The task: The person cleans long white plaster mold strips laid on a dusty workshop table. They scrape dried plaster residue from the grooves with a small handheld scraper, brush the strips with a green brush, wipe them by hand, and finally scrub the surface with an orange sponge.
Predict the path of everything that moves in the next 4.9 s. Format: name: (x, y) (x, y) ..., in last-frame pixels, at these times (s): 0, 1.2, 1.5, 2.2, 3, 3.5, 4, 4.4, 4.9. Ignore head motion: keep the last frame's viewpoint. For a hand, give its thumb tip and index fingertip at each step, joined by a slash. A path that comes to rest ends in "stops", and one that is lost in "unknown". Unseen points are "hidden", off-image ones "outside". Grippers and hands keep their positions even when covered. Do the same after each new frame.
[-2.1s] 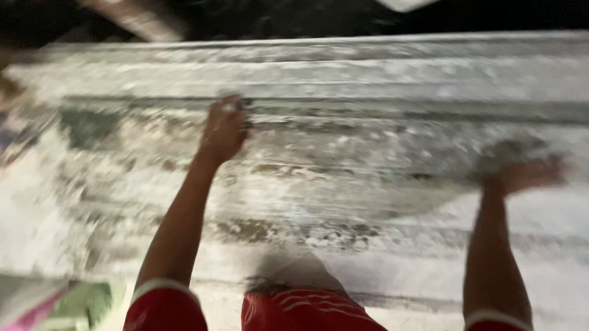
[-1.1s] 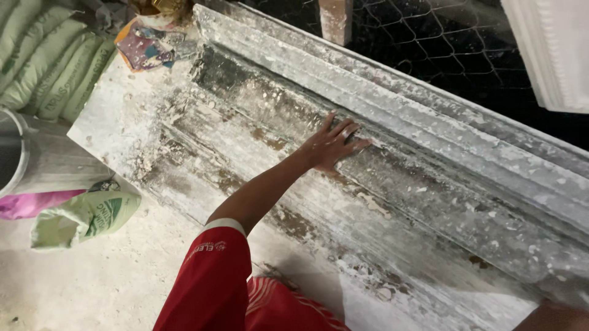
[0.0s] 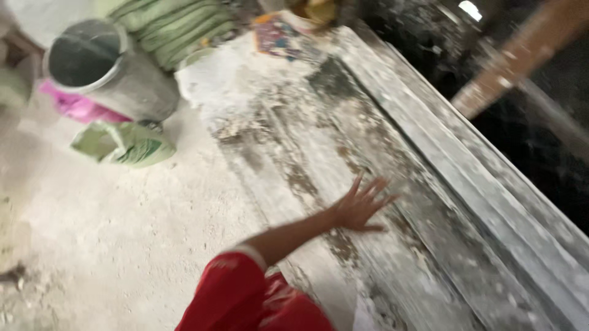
orange plastic scraper: (267, 32) (267, 32) (267, 32) (274, 37) (240, 71) (177, 93) (244, 36) (223, 64) (238, 88)
long purple patterned scraper: (298, 52) (298, 52) (298, 52) (298, 52) (298, 52) (298, 52) (298, 52) (291, 61) (288, 62)
left hand: (386, 231)/(397, 192) (161, 93)/(190, 91) (216, 102)/(219, 87) (269, 20)/(268, 33) (224, 65)/(229, 62) (170, 92)/(177, 90) (233, 42)/(240, 33) (230, 59)/(236, 56) (248, 82)/(256, 75)
right hand: (484, 287)/(504, 288) (221, 125)/(234, 117) (235, 86)/(221, 94) (280, 159)/(281, 159) (234, 85)/(265, 81) (234, 89)/(248, 90) (271, 108)/(280, 96) (283, 78)/(292, 66) (287, 133)/(295, 140)

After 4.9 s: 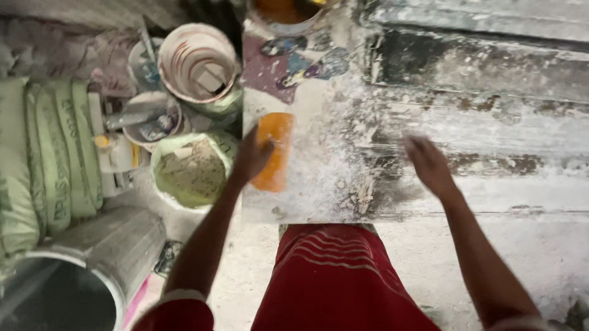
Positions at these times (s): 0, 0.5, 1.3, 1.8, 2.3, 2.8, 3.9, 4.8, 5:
orange plastic scraper: (272, 152) (311, 128) (402, 139) (442, 155) (334, 210) (321, 227) (464, 216) (388, 184) (468, 172)
left hand: (277, 136)/(266, 119) (310, 116)/(300, 94) (394, 133)/(385, 115) (439, 153)/(436, 136) (317, 189)/(311, 174) (310, 195)/(303, 183) (433, 212)/(458, 214) (364, 160)/(365, 145) (460, 157)/(461, 143)
right hand: (406, 142)/(403, 136) (441, 206)/(443, 199) (446, 182)/(462, 173) (451, 185)/(465, 173) (451, 178)/(465, 164) (495, 226)/(507, 218) (496, 249)/(484, 239) (504, 233)/(508, 225) (512, 208)/(528, 200)

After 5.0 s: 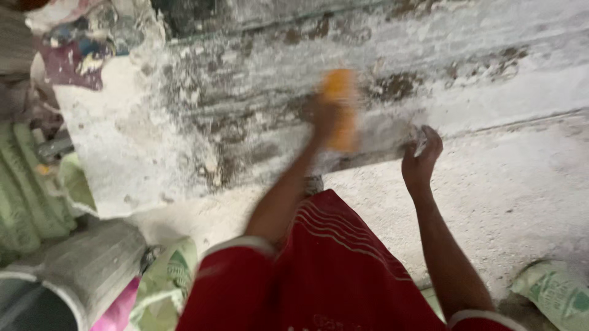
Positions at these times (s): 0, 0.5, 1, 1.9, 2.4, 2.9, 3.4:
orange plastic scraper: (340, 110) (272, 83) (374, 50) (421, 34) (317, 120) (357, 129) (528, 84)
left hand: (335, 96)/(333, 79) (267, 68)/(262, 46) (377, 38)/(376, 10) (420, 14)/outside (322, 99)/(308, 86) (358, 117)/(349, 103) (529, 82)/(532, 64)
right hand: (411, 139)/(424, 126) (484, 158)/(502, 145) (503, 128)/(516, 114) (551, 66)/(567, 41) outside (572, 152)/(570, 136) (576, 125)/(554, 118)

